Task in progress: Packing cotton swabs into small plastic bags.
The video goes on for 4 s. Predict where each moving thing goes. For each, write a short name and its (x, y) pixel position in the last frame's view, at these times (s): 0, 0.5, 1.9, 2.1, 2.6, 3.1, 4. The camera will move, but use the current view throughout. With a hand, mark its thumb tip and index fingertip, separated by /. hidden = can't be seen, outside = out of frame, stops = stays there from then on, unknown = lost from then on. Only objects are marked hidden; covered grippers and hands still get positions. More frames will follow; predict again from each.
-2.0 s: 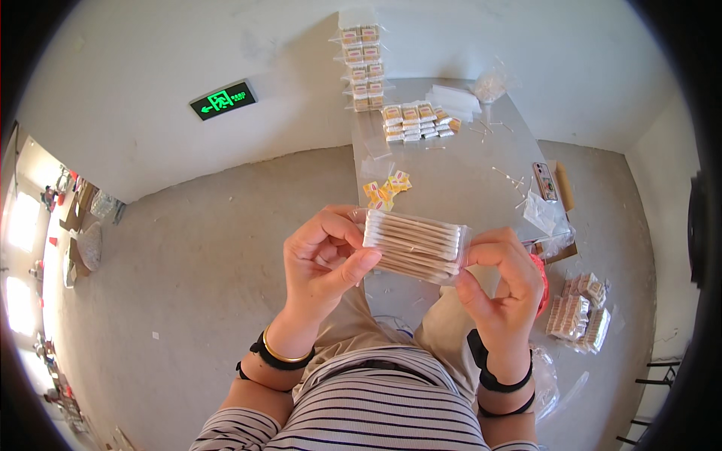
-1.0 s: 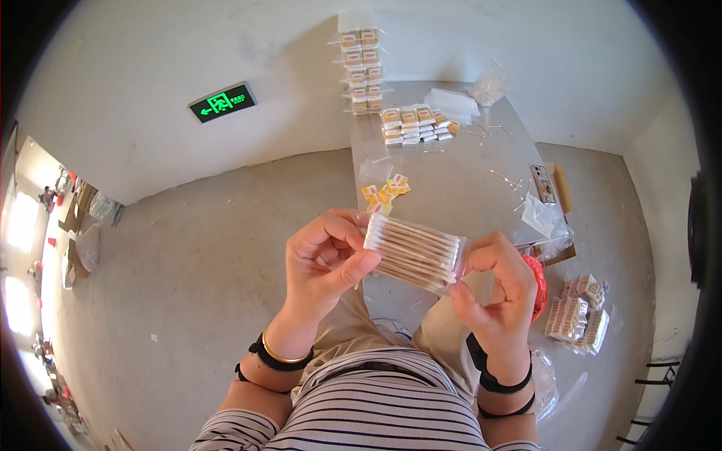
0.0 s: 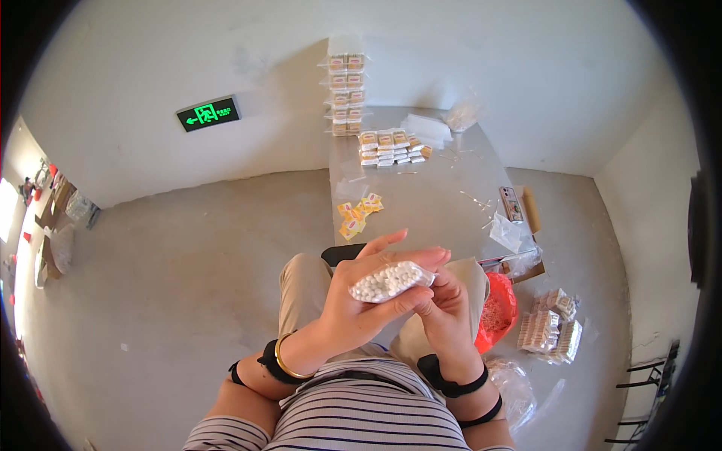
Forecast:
bundle of cotton swabs: (390, 282) (432, 380) (422, 290) (415, 283) (418, 311) (432, 320) (437, 350)
small clear plastic bag: (393, 282) (433, 379) (423, 292) (416, 287) (418, 311) (432, 320) (437, 349)
left hand: (429, 308)/(438, 258) (449, 377)/(479, 343) (423, 274)/(451, 274) (420, 281)/(446, 281) (437, 332)/(440, 318) (440, 337)/(447, 315) (429, 369)/(434, 356)
right hand: (407, 298)/(404, 264) (432, 351)/(427, 322) (422, 326)/(455, 269) (420, 318)/(443, 273) (422, 314)/(428, 287) (419, 307)/(434, 276) (431, 333)/(444, 334)

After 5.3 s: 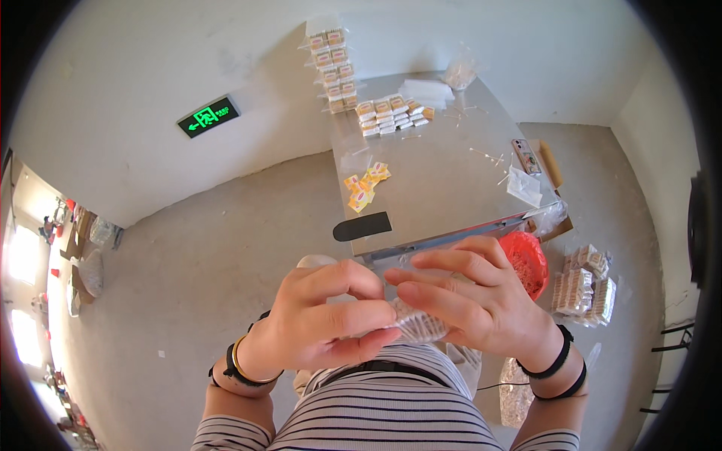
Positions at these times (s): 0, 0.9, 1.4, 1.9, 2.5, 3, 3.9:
bundle of cotton swabs: (419, 324) (412, 301) (395, 277) (392, 273) (392, 268) (394, 278) (414, 274)
small clear plastic bag: (417, 321) (412, 303) (398, 282) (396, 277) (396, 270) (398, 278) (415, 273)
left hand: (393, 325)/(396, 318) (384, 283)/(377, 272) (364, 252)/(367, 255) (358, 251)/(370, 256) (355, 273)/(342, 265) (356, 288)/(340, 278) (392, 312)/(363, 280)
right hand: (424, 317)/(403, 290) (424, 336)/(402, 255) (428, 310)/(437, 274) (413, 303)/(414, 290) (427, 299)/(432, 288) (428, 311)/(436, 297) (451, 296)/(452, 284)

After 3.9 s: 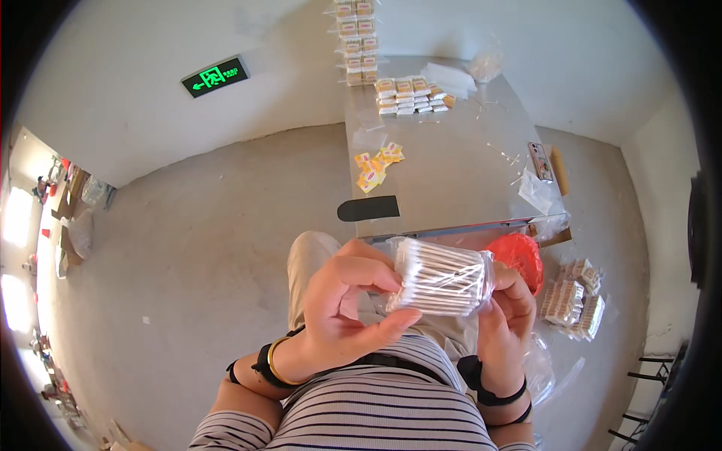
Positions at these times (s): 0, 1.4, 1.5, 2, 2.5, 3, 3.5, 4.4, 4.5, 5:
bundle of cotton swabs: (442, 278) (463, 297) (453, 290) (429, 251) (424, 251) (422, 252) (411, 263) (407, 266) (414, 270) (468, 298)
small clear plastic bag: (443, 278) (463, 292) (456, 286) (431, 252) (427, 253) (426, 253) (416, 267) (411, 268) (417, 272) (468, 298)
left hand: (416, 319)/(393, 284) (432, 323)/(442, 333) (424, 318)/(437, 318) (397, 271)/(379, 251) (386, 256)/(379, 243) (381, 246)/(376, 239) (355, 241)/(382, 231) (350, 258)/(356, 246) (361, 263)/(362, 252) (433, 319)/(422, 310)
right hand: (473, 304)/(476, 292) (471, 291)/(464, 269) (472, 289)/(467, 269) (461, 286)/(460, 273) (457, 288)/(461, 276) (455, 294)/(467, 274) (433, 304)/(449, 284) (447, 303)/(458, 291) (452, 307)/(465, 294) (468, 304)/(485, 295)

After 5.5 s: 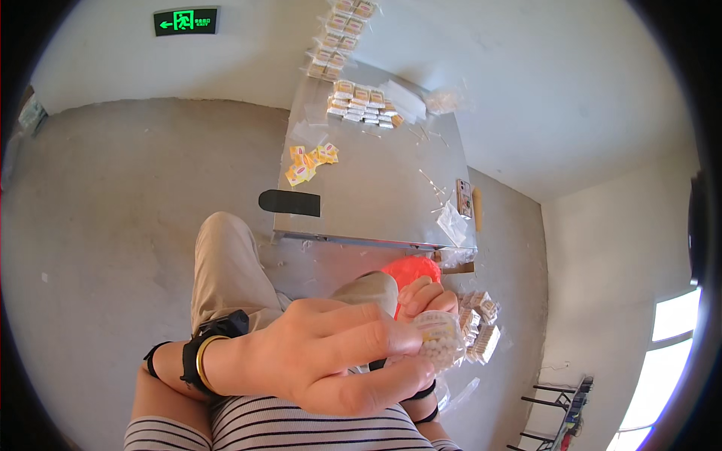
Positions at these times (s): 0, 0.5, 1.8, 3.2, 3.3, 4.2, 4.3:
bundle of cotton swabs: (435, 344) (438, 343) (348, 274) (445, 344) (447, 346) (448, 351) (442, 347)
small clear plastic bag: (435, 341) (438, 341) (352, 277) (445, 342) (447, 343) (448, 349) (442, 346)
left hand: (416, 359)/(410, 362) (417, 362)/(417, 362) (301, 249)/(311, 248) (413, 373)/(404, 368) (412, 380)/(411, 367) (415, 377)/(406, 378) (408, 371)/(401, 360)

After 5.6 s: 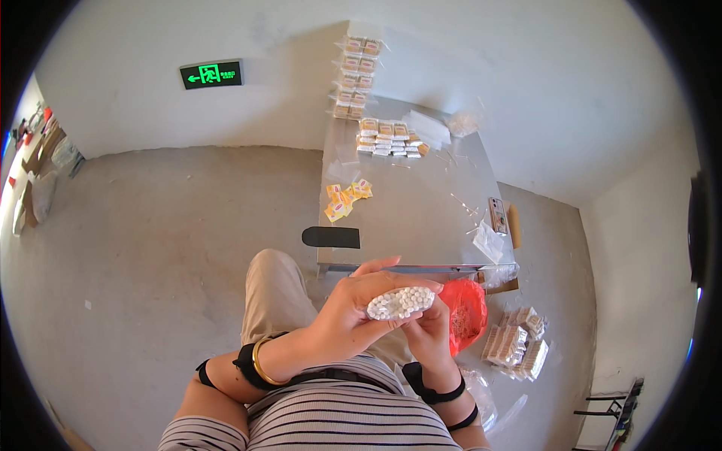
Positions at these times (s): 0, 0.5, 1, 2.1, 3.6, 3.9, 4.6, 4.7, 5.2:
bundle of cotton swabs: (400, 303) (382, 274) (399, 343) (410, 303) (416, 304) (418, 304) (429, 308) (425, 309) (410, 291)
small clear plastic bag: (400, 303) (382, 274) (399, 343) (410, 302) (414, 303) (415, 302) (425, 304) (421, 307) (405, 289)
left hand: (411, 315)/(426, 285) (402, 292)/(408, 268) (415, 354)/(432, 320) (390, 299)/(389, 291) (406, 274)/(408, 272) (406, 274)/(398, 282) (411, 279)/(409, 286) (409, 284)/(403, 293) (402, 271)/(395, 276)
right hand: (395, 314)/(398, 286) (381, 307)/(387, 266) (389, 333)/(391, 309) (405, 323)/(404, 301) (442, 303)/(438, 299) (449, 304)/(445, 300) (461, 306)/(451, 298) (458, 307)/(444, 299) (442, 283)/(420, 282)

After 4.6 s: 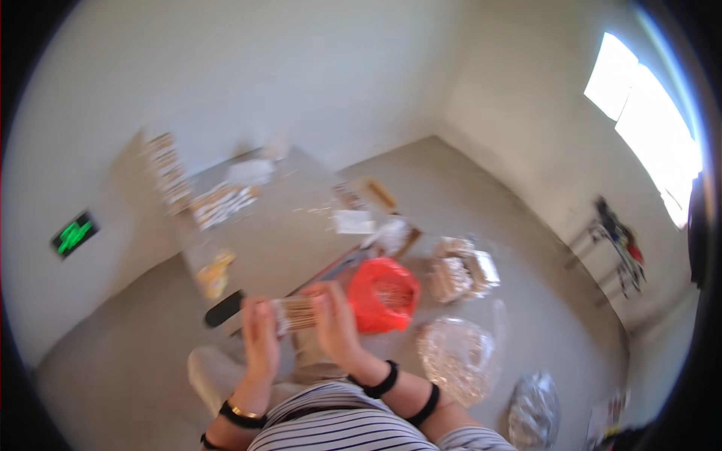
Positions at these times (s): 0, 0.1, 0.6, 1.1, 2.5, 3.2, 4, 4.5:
bundle of cotton swabs: (297, 315) (293, 319) (274, 313) (271, 305) (281, 273) (279, 264) (289, 291) (290, 295)
small clear plastic bag: (291, 315) (289, 319) (270, 315) (268, 305) (235, 282) (240, 296) (211, 341) (201, 349)
small paper label with white back: hidden hidden hidden hidden (268, 274) (245, 267) stops
left hand: (265, 305)/(271, 310) (265, 309)/(270, 319) (252, 304)/(254, 311) (244, 295)/(249, 299) (214, 280)/(217, 284) (250, 308)/(235, 289) (222, 345)/(203, 330) (215, 354)/(196, 341)
right hand: (316, 295)/(308, 295) (314, 298)/(304, 300) (295, 289)/(280, 301) (293, 279)/(282, 295) (290, 259)/(283, 268) (287, 251)/(282, 258) (293, 278)/(288, 285) (294, 282)/(290, 290)

